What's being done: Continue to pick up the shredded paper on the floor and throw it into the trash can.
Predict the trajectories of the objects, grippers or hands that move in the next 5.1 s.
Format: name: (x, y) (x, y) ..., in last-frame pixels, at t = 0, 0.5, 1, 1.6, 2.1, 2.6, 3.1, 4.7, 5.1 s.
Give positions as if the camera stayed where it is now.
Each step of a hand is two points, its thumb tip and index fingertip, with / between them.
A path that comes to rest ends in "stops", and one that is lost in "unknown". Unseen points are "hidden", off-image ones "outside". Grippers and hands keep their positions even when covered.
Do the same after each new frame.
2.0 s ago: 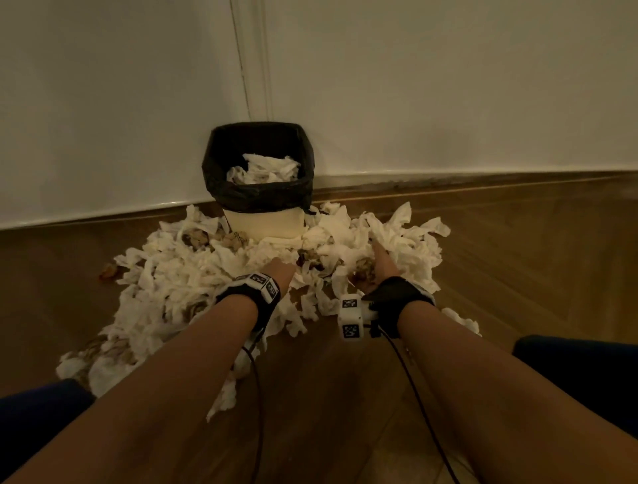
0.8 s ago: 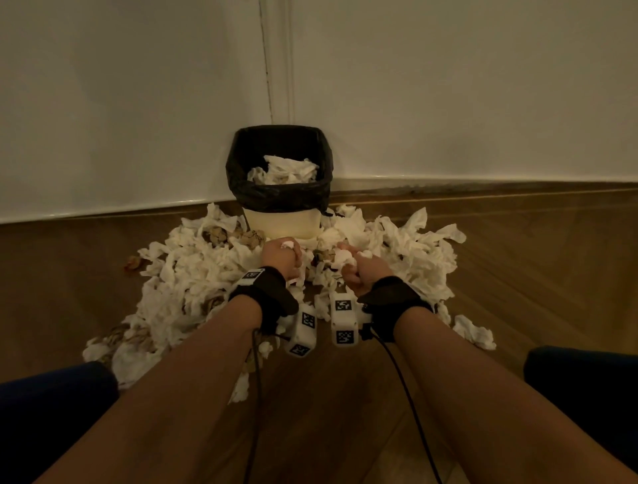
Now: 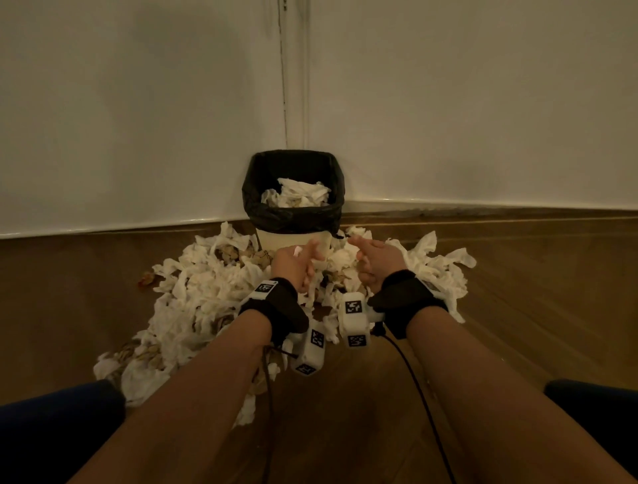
small white paper wad: (300, 252) (296, 210) (292, 171) hidden hidden hidden hidden hidden hidden
white and brown paper wad: (361, 258) (341, 220) (323, 185) hidden hidden hidden hidden hidden hidden
white tissue scrap: hidden hidden hidden hidden hidden hidden hidden (438, 359) (414, 321)
left hand: (315, 236)/(324, 258) (283, 147)/(291, 166) (287, 180)/(293, 162) (339, 213)/(350, 205) (428, 341)/(428, 338) (437, 379)/(439, 375) (426, 363)/(428, 361) (391, 345)/(389, 344) (373, 319)/(379, 316)
right hand: (356, 236)/(346, 242) (374, 128)/(361, 148) (319, 186)/(318, 173) (403, 216)/(398, 210) (481, 320)/(485, 307) (453, 346)/(472, 339) (468, 365)/(470, 369) (436, 343)/(435, 338) (421, 326)/(409, 304)

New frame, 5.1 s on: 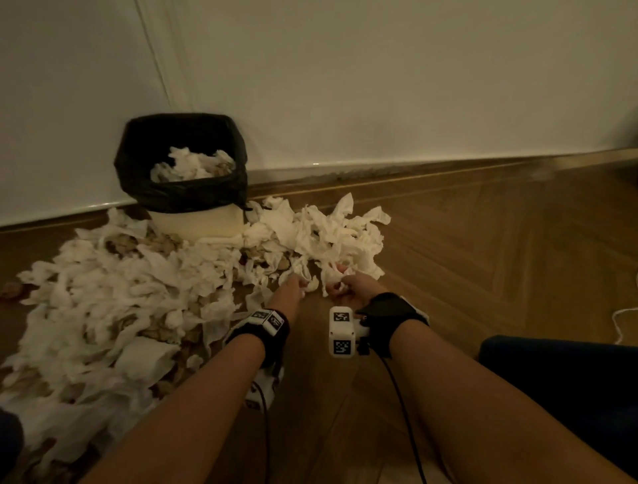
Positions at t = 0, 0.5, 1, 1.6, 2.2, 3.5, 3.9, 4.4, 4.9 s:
white tissue scrap: (336, 282) (269, 200) (213, 154) stops
large crumpled white tissue: hidden hidden hidden hidden hidden (261, 282) (243, 276) (224, 249) (209, 228)
narrow white paper shred: hidden hidden hidden hidden hidden hidden (292, 304) (277, 294) (284, 285)
left hand: (297, 288)/(303, 283) (194, 183)/(202, 183) (163, 138)/(166, 135) (199, 155)/(199, 167) (241, 331)/(264, 305) (235, 279)/(246, 269) (254, 271)/(242, 268) (221, 259)/(226, 241) (200, 220)/(205, 219)
right hand: (342, 286)/(330, 267) (274, 196)/(263, 188) (213, 150)/(216, 147) (257, 168)/(246, 162) (285, 272)/(280, 272) (277, 315)/(280, 289) (285, 307)/(291, 299) (278, 288)/(269, 287) (282, 271)/(271, 276)

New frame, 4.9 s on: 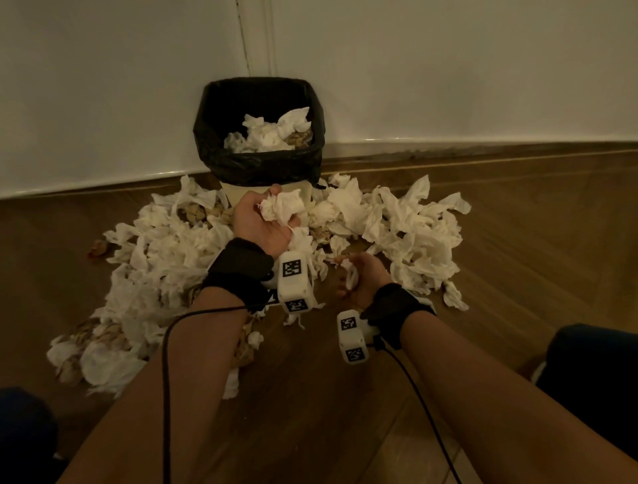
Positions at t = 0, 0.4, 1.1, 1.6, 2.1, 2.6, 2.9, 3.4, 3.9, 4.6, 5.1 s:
large crumpled white tissue: (282, 207) (277, 168) (249, 19) (269, 133) (258, 123) hidden hidden hidden hidden hidden hidden
narrow white paper shred: (350, 273) (344, 214) (313, 59) (294, 117) hidden hidden hidden hidden hidden hidden hidden
crumpled white paper shred: hidden hidden hidden hidden hidden hidden hidden hidden hidden (288, 275) (262, 247)
left hand: (273, 197)/(279, 196) (263, 178)/(261, 161) (223, 0)/outside (252, 138)/(254, 106) (278, 135)/(262, 129) (265, 134)/(265, 146) (258, 139)/(251, 144) (303, 163)/(304, 147) (309, 282)/(306, 273) (283, 273)/(295, 261) (269, 240)/(268, 239)
right hand: (348, 258)/(337, 262) (342, 224)/(333, 202) (326, 84)/(323, 70) (280, 155)/(281, 157) (254, 166)/(264, 159) (280, 131)/(279, 136) (271, 149)/(279, 152) (312, 159)/(308, 153) (334, 253)/(326, 250) (337, 263)/(327, 260) (330, 268)/(321, 257)

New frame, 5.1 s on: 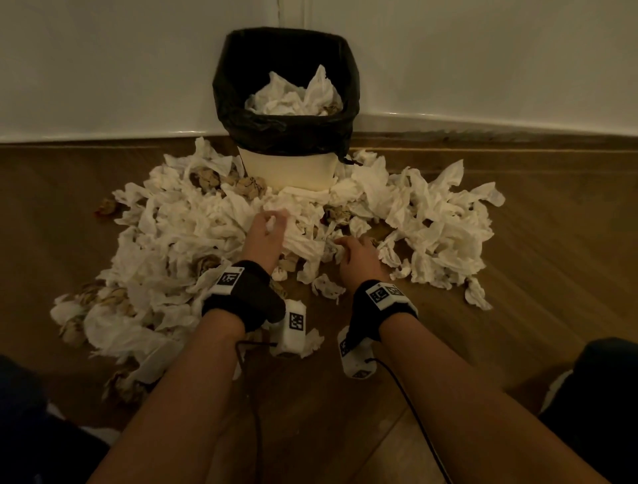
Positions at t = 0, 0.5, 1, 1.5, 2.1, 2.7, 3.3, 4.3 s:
crumpled white paper shred: (277, 222) (290, 238) (292, 229) (295, 194) (271, 60) (280, 77) hidden hidden
crumpled white tissue piece: hidden (346, 252) (351, 253) (371, 207) (350, 95) hidden hidden hidden
left hand: (286, 215)/(284, 214) (285, 240)/(288, 229) (284, 245)/(304, 219) (289, 200)/(306, 178) (254, 63)/(266, 56) (277, 103)/(277, 99) (327, 118)/(334, 111) (414, 240)/(424, 236)
right hand: (347, 250)/(338, 238) (336, 269)/(334, 264) (367, 266)/(361, 253) (366, 190)/(353, 191) (367, 73)/(355, 60) (291, 94)/(291, 95) (353, 116)/(348, 107) (483, 247)/(477, 236)

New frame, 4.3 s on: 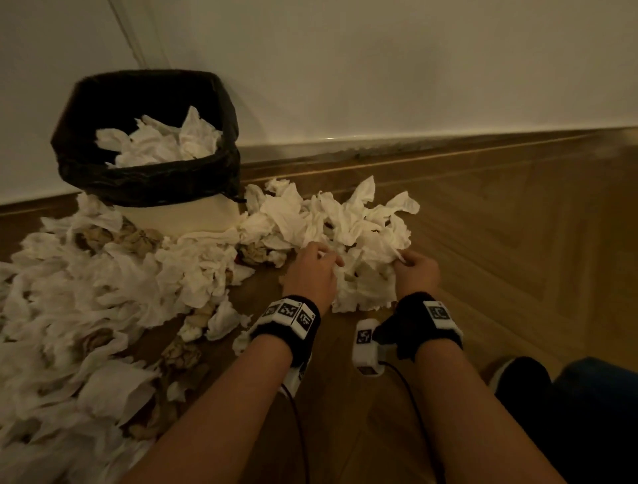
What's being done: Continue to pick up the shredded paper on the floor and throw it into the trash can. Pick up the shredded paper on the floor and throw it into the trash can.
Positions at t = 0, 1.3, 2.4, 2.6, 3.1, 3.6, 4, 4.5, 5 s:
long white tissue clump: (391, 245) (399, 248) hidden hidden hidden hidden hidden hidden (182, 86)
left hand: (331, 268)/(340, 261) (292, 253)/(299, 234) unknown
right hand: (399, 261)/(393, 250) (389, 227)/(373, 228) unknown

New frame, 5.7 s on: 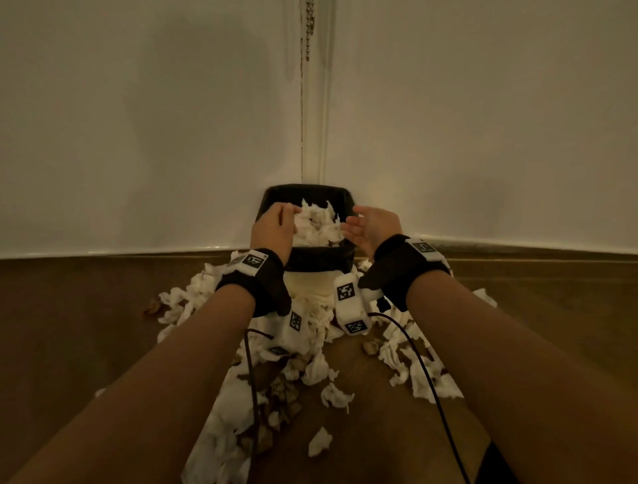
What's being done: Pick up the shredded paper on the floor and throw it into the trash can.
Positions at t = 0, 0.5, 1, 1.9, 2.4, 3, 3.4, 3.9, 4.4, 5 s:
small white paper scrap: (320, 441) (320, 441) (313, 422) (302, 389) (295, 329) (295, 222) hidden hidden hidden hidden
ragged white paper scrap: (337, 397) (337, 397) (337, 397) (331, 400) (342, 333) (334, 210) hidden hidden hidden hidden
left hand: (288, 206)/(299, 208) (330, 372)/(336, 368) (325, 442)/(336, 425) (305, 391)/(307, 385) (302, 328)/(305, 323) (299, 218)/(300, 210) (293, 214)/(304, 223) (297, 334)/(309, 337) (303, 366)/(309, 351) (292, 357)/(298, 344)
right hand: (362, 211)/(350, 211) (367, 326)/(355, 327) (352, 359)/(341, 354) (340, 396)/(333, 386) (342, 333)/(338, 328) (344, 217)/(343, 212) (356, 212)/(344, 214) (358, 299)/(343, 302) (335, 351)/(317, 361) (309, 382)/(306, 374)

